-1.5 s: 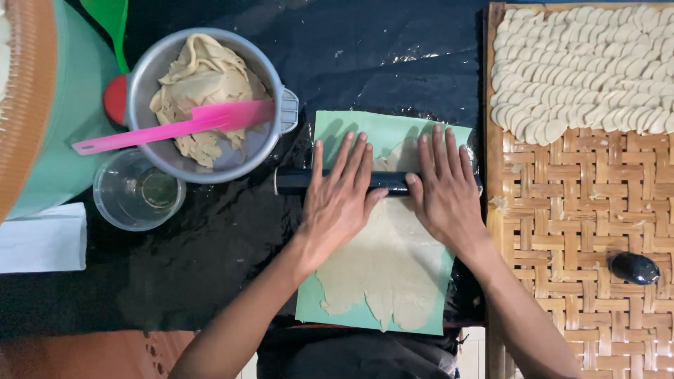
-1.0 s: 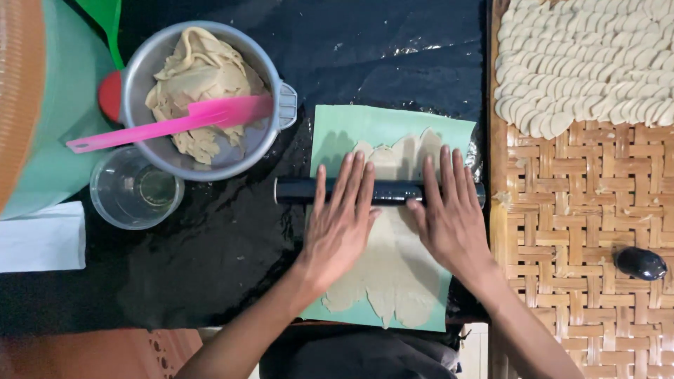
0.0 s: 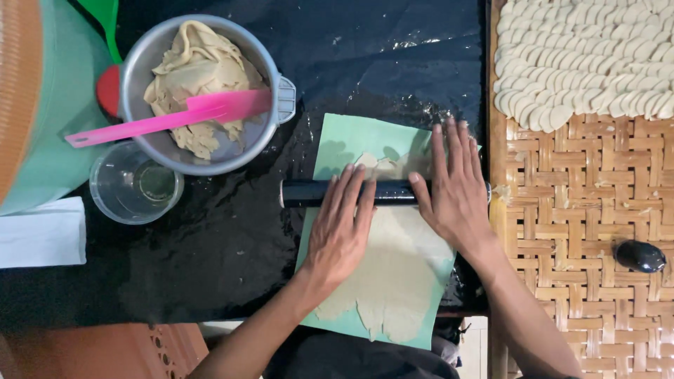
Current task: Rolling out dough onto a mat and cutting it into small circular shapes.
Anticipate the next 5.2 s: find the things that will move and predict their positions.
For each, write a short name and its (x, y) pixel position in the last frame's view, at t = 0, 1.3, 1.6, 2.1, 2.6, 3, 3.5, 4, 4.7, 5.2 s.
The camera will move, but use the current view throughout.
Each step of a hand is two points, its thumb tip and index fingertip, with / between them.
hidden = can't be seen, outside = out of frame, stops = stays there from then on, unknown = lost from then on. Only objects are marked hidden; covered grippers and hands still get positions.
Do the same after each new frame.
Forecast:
black rolling pin: (385, 193) (388, 142) (394, 136) (388, 153) (384, 175) (390, 133) (358, 113) (283, 143) stops
light green mat: (381, 230) (381, 230) (381, 230) (381, 230) (381, 230) (381, 230) (381, 230) (376, 243) (406, 194) (412, 177)
flat sheet of dough: (383, 242) (383, 242) (383, 242) (383, 242) (383, 242) (383, 242) (383, 242) (384, 238) (417, 193) (419, 183)
pink spatula: (178, 119) (178, 119) (178, 119) (178, 119) (178, 119) (178, 119) (178, 119) (178, 119) (195, 137) (193, 119)
left hand: (375, 214)/(371, 179) (375, 156)/(379, 117) (377, 153)/(385, 116) (360, 181)/(375, 139) (377, 197)/(375, 151) (403, 126)/(387, 75) (357, 146)/(337, 108) (290, 177)/(263, 146) (198, 127)/(189, 107) (223, 103)/(227, 112)
right hand: (412, 174)/(440, 126) (480, 67)/(475, 50) (449, 119)/(458, 105) (415, 181)/(441, 137) (418, 199)/(436, 161) (445, 101)/(462, 71) (470, 131)/(470, 123) (452, 141)/(450, 135) (317, 108)/(314, 81) (271, 101)/(280, 52)

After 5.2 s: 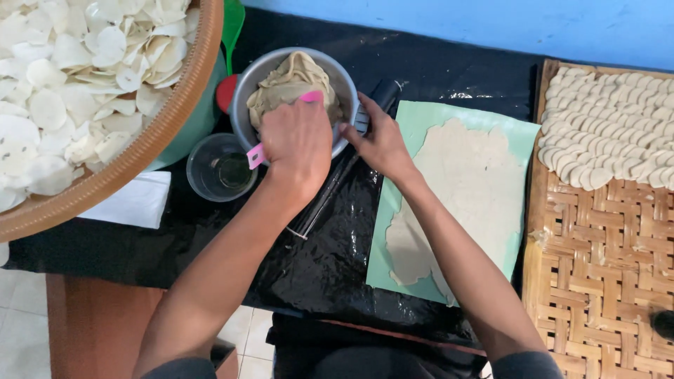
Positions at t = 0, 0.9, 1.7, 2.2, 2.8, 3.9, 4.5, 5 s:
pink spatula: (286, 126) (283, 133) (321, 193) (351, 234) (360, 228) (333, 232) (342, 244) (348, 248)
small lump of dough: hidden hidden (383, 147) (402, 205) (416, 204) (390, 222) stops
left hand: (310, 119)/(310, 127) (304, 122)/(295, 131) (322, 201)/(324, 204) (343, 248)/(361, 221) (355, 240)/(363, 209) (317, 241)/(348, 219) (337, 255)/(347, 228) (335, 265)/(366, 232)
right hand: (345, 124)/(360, 90) (345, 128)/(359, 89) (424, 318)/(434, 290) (436, 302)/(439, 280) (419, 310)/(407, 283) (429, 318)/(428, 306) (426, 313)/(427, 305) (424, 311)/(427, 304)

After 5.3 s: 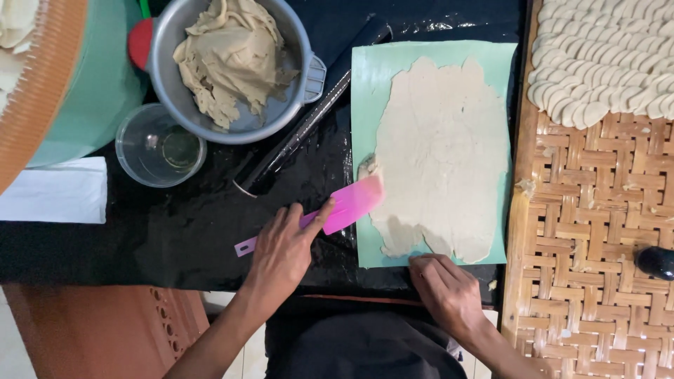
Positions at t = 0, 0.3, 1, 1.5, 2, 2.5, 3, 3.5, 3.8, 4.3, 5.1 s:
black rolling pin: (312, 108) (312, 108) (305, 105) (343, 127) (381, 180) (385, 154) (392, 136) (393, 178) (395, 197) (397, 210) (400, 174)
pink spatula: (314, 219) (282, 206) (205, 89) stops
left hand: (301, 236)/(331, 198) (281, 217)/(290, 175) (304, 153)/(288, 121) (329, 193)/(301, 158) (341, 196)/(348, 160) (375, 138)/(347, 101) (362, 159)/(356, 121) (360, 198)/(363, 154) (352, 232)/(362, 196) (365, 226)/(362, 189) (368, 191)/(364, 156)
right hand: (414, 270)/(415, 263) (411, 270)/(413, 265) (407, 267)/(411, 261) (422, 244)/(427, 238) (404, 195)/(409, 154) (409, 119)/(422, 75) (442, 69)/(452, 45) (415, 165)/(440, 118) (409, 223)/(435, 172) (455, 191)/(451, 200) (471, 145)/(469, 162)

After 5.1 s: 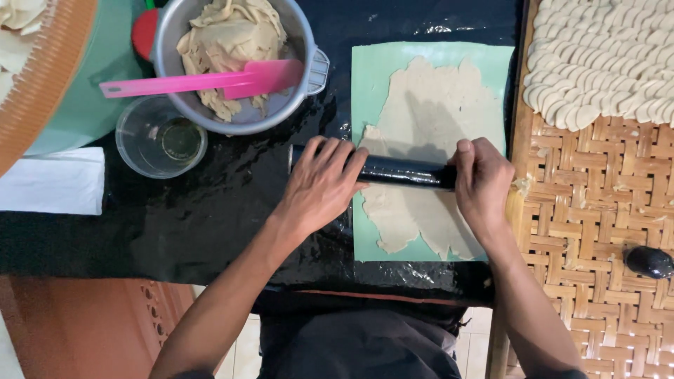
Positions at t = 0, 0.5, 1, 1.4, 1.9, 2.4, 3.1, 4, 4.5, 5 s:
black rolling pin: (396, 172) (394, 184) (393, 217) (403, 212) (404, 170) (403, 207) (411, 147) (411, 165) (414, 158) (411, 116)
left hand: (365, 188)/(361, 153) (360, 215)/(359, 173) (354, 230)/(354, 202) (365, 226)/(364, 193) (382, 143)/(355, 94) (346, 234)/(354, 210) (384, 122)/(363, 78) (364, 189)/(361, 155) (380, 169)/(357, 122) (382, 114)/(371, 64)
right hand: (463, 145)/(461, 162) (424, 191)/(453, 146) (436, 233)/(454, 197) (416, 227)/(428, 185) (412, 136)/(444, 88) (411, 221)/(438, 177) (407, 97)/(431, 49) (415, 170)/(432, 125) (407, 152)/(425, 105) (424, 44)/outside

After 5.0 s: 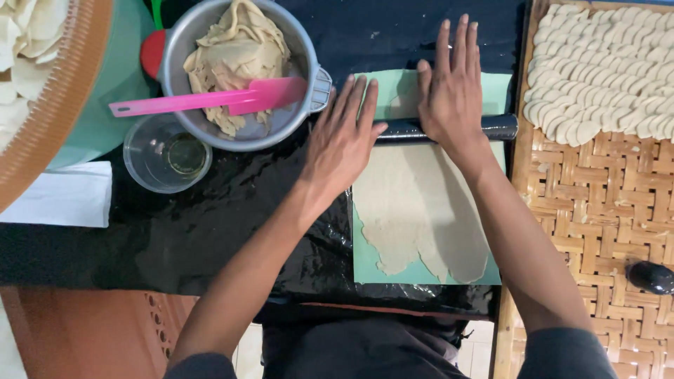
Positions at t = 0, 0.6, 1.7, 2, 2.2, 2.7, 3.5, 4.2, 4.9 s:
black rolling pin: (413, 131) (414, 161) (420, 102) (424, 91) (423, 118) (408, 124) (349, 117) (324, 108) (324, 108)
pink spatula: (218, 99) (218, 99) (218, 99) (218, 99) (218, 99) (218, 99) (218, 99) (228, 91) (350, 181)
left hand: (385, 128)/(373, 83) (362, 181)/(364, 151) (361, 116)/(374, 79) (378, 120)/(375, 88) (378, 154)/(375, 122) (364, 126)/(350, 94) (334, 179)/(311, 153) (218, 91)/(203, 64) (355, 181)/(342, 183)
right hand: (424, 64)/(449, 23) (428, 165)/(435, 133) (457, 24)/(471, 3) (466, 65)/(470, 45) (450, 120)/(461, 91) (420, 100)/(431, 61) (383, 283)/(373, 231) (375, 266)/(381, 208) (383, 262)/(379, 235)

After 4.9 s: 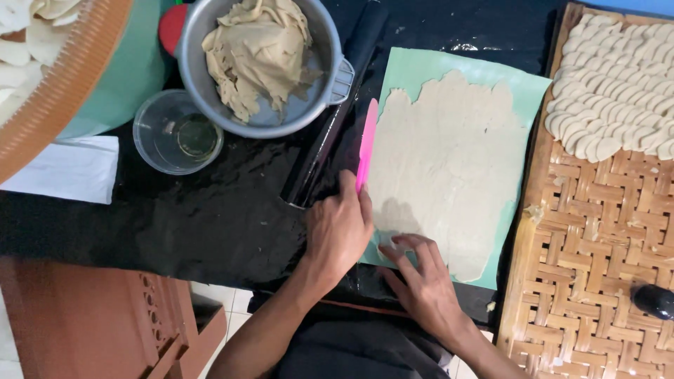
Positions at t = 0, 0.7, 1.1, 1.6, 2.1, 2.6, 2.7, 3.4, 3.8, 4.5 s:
pink spatula: (359, 189) (370, 176) (365, 204) (349, 262) (343, 261) (349, 219) (350, 209) (381, 149) (379, 141) (368, 154)
left hand: (364, 188)/(350, 188) (375, 176)/(365, 174) (369, 210)/(359, 209) (354, 267)/(343, 269) (349, 256)/(339, 268) (352, 214)/(349, 232) (355, 201)/(351, 220) (384, 148)/(373, 145) (376, 155)/(374, 143) (361, 173)/(384, 137)
right hand: (384, 273)/(384, 246) (391, 271)/(392, 260) (388, 271)/(393, 262) (388, 273)/(395, 264) stops

